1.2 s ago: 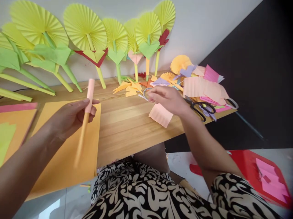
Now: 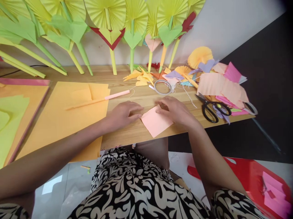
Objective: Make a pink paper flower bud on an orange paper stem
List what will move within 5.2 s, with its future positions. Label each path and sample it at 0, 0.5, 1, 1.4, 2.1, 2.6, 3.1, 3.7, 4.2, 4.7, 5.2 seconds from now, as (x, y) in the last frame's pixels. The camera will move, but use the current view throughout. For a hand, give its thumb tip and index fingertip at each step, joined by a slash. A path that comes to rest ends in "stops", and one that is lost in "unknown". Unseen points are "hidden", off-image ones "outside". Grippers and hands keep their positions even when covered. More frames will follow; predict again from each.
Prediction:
pink paper square: (157, 122) (148, 121) (145, 119) (144, 116) (143, 118) (135, 121) (138, 123) (136, 132) (147, 119) (142, 128) (135, 121)
left hand: (141, 115)/(144, 110) (141, 111)/(139, 114) (135, 111)/(136, 108) (129, 110)/(130, 103) (114, 110)/(121, 99) (133, 140)/(136, 135) (131, 143)/(133, 137) (129, 147)/(131, 138) (133, 130)/(133, 129) (129, 122)/(122, 128) (116, 111)/(119, 105)
right hand: (159, 110)/(157, 105) (154, 110)/(155, 112) (152, 109)/(151, 108) (150, 119)/(148, 103) (151, 126)/(146, 124) (144, 123)/(140, 120) (143, 122)/(140, 109) (141, 138)/(138, 133) (147, 122)/(145, 119) (149, 116)/(148, 105) (149, 113)/(145, 103)

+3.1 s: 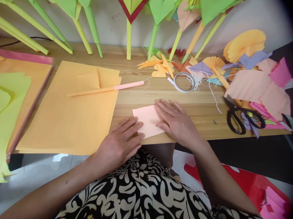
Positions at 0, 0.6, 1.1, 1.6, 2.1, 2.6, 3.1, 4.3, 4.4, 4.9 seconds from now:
pink paper square: (148, 120) (146, 132) (163, 123) (156, 132) (145, 119) (146, 111) (147, 119) (148, 118) stops
thin roll of double-sided tape: (184, 82) (184, 82) (184, 82) (184, 82) (184, 82) (184, 82) (184, 82) (212, 71) (191, 85) (156, 95)
left hand: (139, 144)/(142, 137) (138, 150)/(141, 141) (147, 133)/(145, 130) (142, 122)/(132, 127) (127, 105)/(130, 98) (135, 121)/(139, 116) (133, 121)/(138, 116) (134, 121)/(139, 116) (134, 122)/(138, 116) (132, 113)/(133, 116)
right hand: (155, 122)/(153, 105) (152, 141)/(148, 134) (165, 126)/(161, 120) (168, 119)/(168, 104) (164, 112)/(160, 99) (143, 124)/(140, 111) (174, 118)/(173, 105) (210, 78)/(209, 81) (195, 85)/(197, 88) (153, 99)/(156, 103)

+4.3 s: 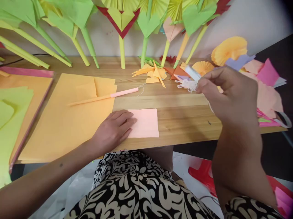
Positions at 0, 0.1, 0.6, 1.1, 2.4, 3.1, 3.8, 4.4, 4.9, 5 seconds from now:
thin roll of double-sided tape: (198, 77) (180, 91) (150, 102) (146, 103) (147, 104) (170, 102) (173, 100) stops
left hand: (131, 127)/(135, 121) (131, 127)/(134, 121) (128, 119)/(129, 121) (126, 126)/(128, 124) (126, 126)/(127, 123) (128, 130)/(129, 125) (126, 133)/(130, 130) (122, 129)/(129, 129) (130, 120)/(134, 113) (129, 118)/(134, 113)
right hand: (196, 84)/(196, 86) (183, 91)/(186, 93) (147, 105)/(150, 109) (138, 110)/(146, 115) (138, 111)/(144, 115) (162, 106)/(163, 109) (166, 106)/(166, 113) (165, 107)/(166, 114) (161, 108)/(165, 113) (161, 108)/(165, 112)

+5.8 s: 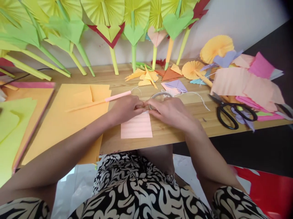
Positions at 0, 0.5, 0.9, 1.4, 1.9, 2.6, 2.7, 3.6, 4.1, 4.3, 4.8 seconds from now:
pink paper square: (136, 126) (136, 125) (137, 124) (138, 122) (137, 121) (136, 120) (136, 120) (136, 125) stops
thin roll of double-sided tape: (162, 97) (156, 97) (155, 97) (155, 97) (155, 97) (155, 97) (155, 97) (160, 102) (163, 100) (158, 94) (155, 88)
black scissors: (230, 109) (230, 109) (226, 108) (231, 112) (172, 126) (161, 125) (161, 125) (180, 125) (199, 151) (181, 176) (216, 107)
left hand: (145, 108)/(143, 110) (146, 108)/(142, 113) (148, 107)/(142, 112) (147, 105)/(142, 110) (144, 104)/(141, 111) (143, 103)/(140, 110) (143, 103)/(140, 110) (157, 108)/(155, 108) (160, 105)/(156, 109) (159, 103)/(154, 109) (151, 93)/(150, 97)
right hand: (151, 108)/(149, 105) (157, 104)/(152, 101) (226, 113)/(222, 107) (231, 114)/(233, 99) (169, 125)/(165, 128) (154, 125)/(150, 122) (154, 123)/(150, 122) (187, 121)/(163, 121) (191, 158)/(177, 137) (184, 181)/(163, 153) (205, 101)/(206, 94)

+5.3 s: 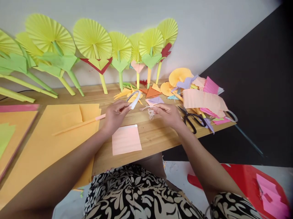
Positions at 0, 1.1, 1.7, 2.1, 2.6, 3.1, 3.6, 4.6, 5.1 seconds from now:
pink paper square: (126, 140) (126, 140) (126, 140) (126, 140) (125, 140) (129, 141) (127, 144) (125, 135) (119, 136)
thin roll of double-sided tape: (135, 99) (142, 114) (168, 92) (172, 104) stops
left hand: (131, 107)/(131, 111) (136, 110)/(137, 111) (133, 104)/(135, 100) (120, 117)/(123, 115) (119, 128)/(121, 128) (119, 132)/(117, 133) (122, 132)/(122, 136) (114, 126)/(111, 130) (114, 129)/(115, 129)
right hand: (153, 108)/(151, 112) (143, 108)/(133, 107) (173, 95)/(166, 90) (139, 122)/(138, 121) (128, 128)/(127, 131) (134, 129)/(131, 133) (127, 131)/(126, 133) (149, 124)/(147, 125) (118, 126)/(118, 127)

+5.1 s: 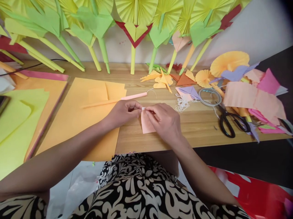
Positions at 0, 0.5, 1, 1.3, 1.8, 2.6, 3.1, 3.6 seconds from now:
right hand: (147, 110)/(146, 112) (145, 110)/(146, 112) (145, 111)/(144, 113) (146, 112)/(143, 113) (146, 112)/(143, 114) (146, 113)/(143, 112) (146, 113)/(143, 113) (169, 109)/(166, 109)

